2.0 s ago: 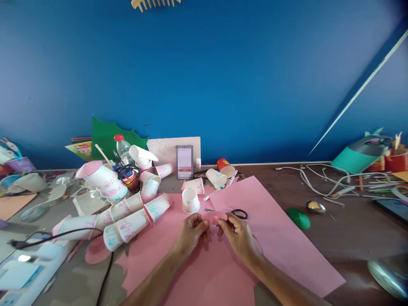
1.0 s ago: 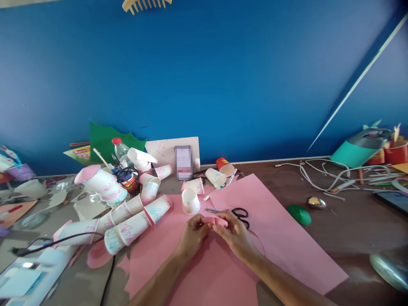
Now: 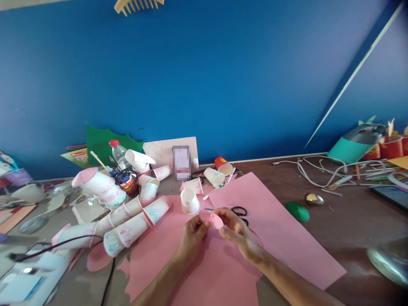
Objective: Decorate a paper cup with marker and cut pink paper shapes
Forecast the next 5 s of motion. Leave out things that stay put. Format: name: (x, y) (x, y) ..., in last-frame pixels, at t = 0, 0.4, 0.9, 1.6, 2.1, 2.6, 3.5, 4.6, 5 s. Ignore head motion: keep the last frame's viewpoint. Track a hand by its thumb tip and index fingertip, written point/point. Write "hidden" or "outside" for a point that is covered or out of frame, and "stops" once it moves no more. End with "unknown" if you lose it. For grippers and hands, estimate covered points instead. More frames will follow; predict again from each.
pink paper cone: (214, 220) (211, 225) (214, 228) (210, 216) (216, 219) (213, 218) (205, 216) (209, 224) (209, 224)
left hand: (211, 220)/(209, 231) (214, 232)/(210, 243) (216, 235)/(214, 252) (203, 218)/(199, 227) (198, 215)/(200, 219) (186, 213)/(187, 212) (202, 217)/(200, 216) (209, 222)/(206, 221) (208, 222)/(206, 218)
right hand: (218, 225)/(215, 220) (224, 221)/(216, 209) (223, 224)/(216, 213) (224, 214)/(218, 207) (221, 216)/(219, 206) (216, 217)/(214, 206) (209, 223)/(207, 210) (211, 216)/(211, 206) (212, 215)/(211, 205)

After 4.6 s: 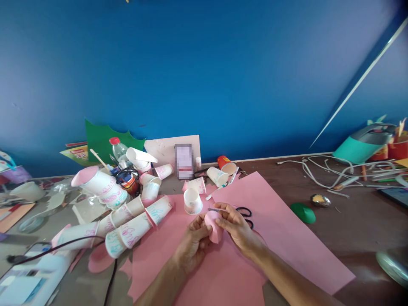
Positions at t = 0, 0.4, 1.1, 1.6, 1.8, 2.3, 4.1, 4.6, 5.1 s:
pink paper cone: (214, 225) (213, 226) (209, 215) (209, 215) (210, 216) (210, 216) (222, 214) stops
pink and white glue stick: (198, 162) (198, 162) (198, 162) (198, 162) (198, 162) (198, 162) (208, 153) (223, 190) (207, 202)
left hand: (214, 225)/(210, 223) (212, 224)/(210, 219) (207, 218)/(202, 219) (207, 218)/(203, 219) (208, 218)/(203, 220) (208, 219)/(203, 220) (195, 212)/(185, 197) (194, 213)/(187, 198) (196, 217)/(193, 201)
right hand: (216, 218)/(215, 207) (217, 217)/(216, 206) (214, 225)/(214, 206) (217, 221)/(216, 206) (215, 221)/(218, 204) (224, 209)/(221, 202) (206, 156)/(209, 155) (225, 180)/(219, 171) (231, 223)/(210, 184)

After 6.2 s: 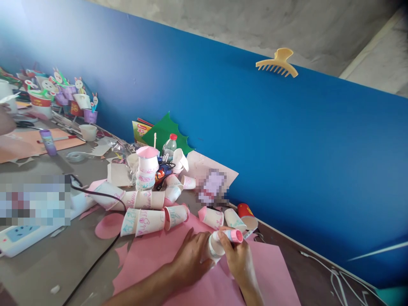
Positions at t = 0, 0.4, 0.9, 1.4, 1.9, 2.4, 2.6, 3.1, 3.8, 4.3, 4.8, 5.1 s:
pink and white glue stick: (228, 236) (239, 230) (228, 236) (228, 240) (239, 235) (241, 237) (233, 241) (237, 242) (239, 255) (238, 241) (236, 242) (240, 242)
right hand: (221, 231)/(217, 232) (229, 226)/(226, 228) (220, 231)/(218, 231) (222, 235)/(218, 232) (231, 231)/(228, 227) (233, 230)/(229, 233) (227, 235)/(223, 235) (229, 237)/(225, 235) (232, 252)/(229, 255) (229, 239)/(227, 241) (229, 240)/(228, 240) (232, 239)/(232, 242)

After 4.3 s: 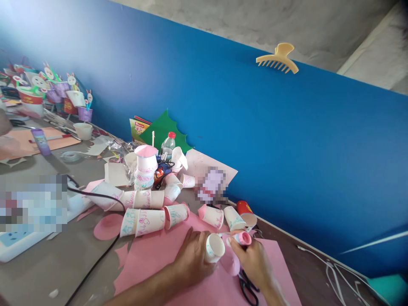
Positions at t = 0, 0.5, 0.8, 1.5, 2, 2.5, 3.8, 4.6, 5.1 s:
white paper cup: (214, 247) (215, 249) (214, 248) (214, 248) (208, 242) (208, 248) (211, 255) stops
pink and white glue stick: (239, 239) (237, 240) (241, 240) (248, 238) (249, 236) (244, 238) (213, 235) (222, 255) (254, 237)
left hand: (208, 256)/(212, 250) (208, 257)/(211, 248) (208, 258)/(212, 249) (207, 260)/(212, 247) (209, 256)/(208, 222) (211, 242)/(210, 230) (216, 239)/(218, 241) (217, 250)/(214, 254) (213, 250)/(208, 216)
right hand: (230, 237)/(228, 239) (230, 238)/(228, 238) (233, 237)/(232, 240) (249, 231)/(244, 235) (250, 239)/(245, 229) (255, 243)/(244, 234) (226, 249)/(221, 249) (217, 268)/(224, 244) (263, 232)/(257, 248)

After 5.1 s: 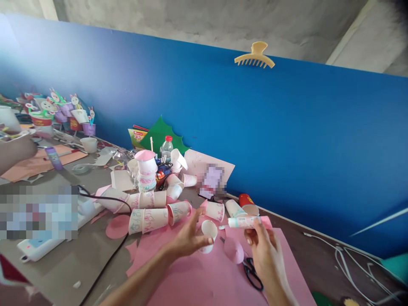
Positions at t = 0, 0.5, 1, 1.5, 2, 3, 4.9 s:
pink and white glue stick: (249, 223) (237, 226) (233, 225) (230, 224) (234, 223) (228, 233) (221, 229)
left hand: (212, 238)/(207, 209) (207, 246)/(212, 224) (209, 248)/(210, 233) (211, 249)/(211, 232) (209, 248)/(210, 235) (210, 249)/(212, 234) (214, 252)/(212, 234)
right hand: (256, 217)/(252, 233) (237, 217)/(238, 232) (232, 219)/(233, 233) (225, 221)/(226, 228) (232, 220)/(232, 227) (223, 228)/(227, 234) (220, 226)/(219, 235)

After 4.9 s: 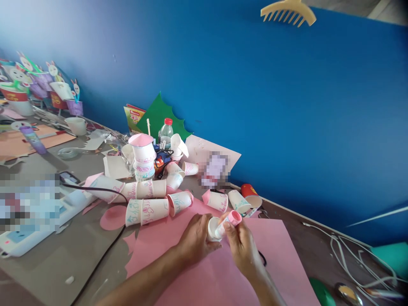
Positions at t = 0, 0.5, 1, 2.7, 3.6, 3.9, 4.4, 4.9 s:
pink and white glue stick: (228, 224) (232, 231) (220, 233) (227, 217) (225, 220) (254, 211) (260, 220) (261, 229)
right hand: (227, 222)/(224, 230) (235, 231)/(222, 230) (224, 228)/(215, 228) (224, 217)/(221, 212) (221, 221)/(219, 214) (256, 210)/(250, 204) (275, 231)/(262, 219) (260, 234)/(257, 225)

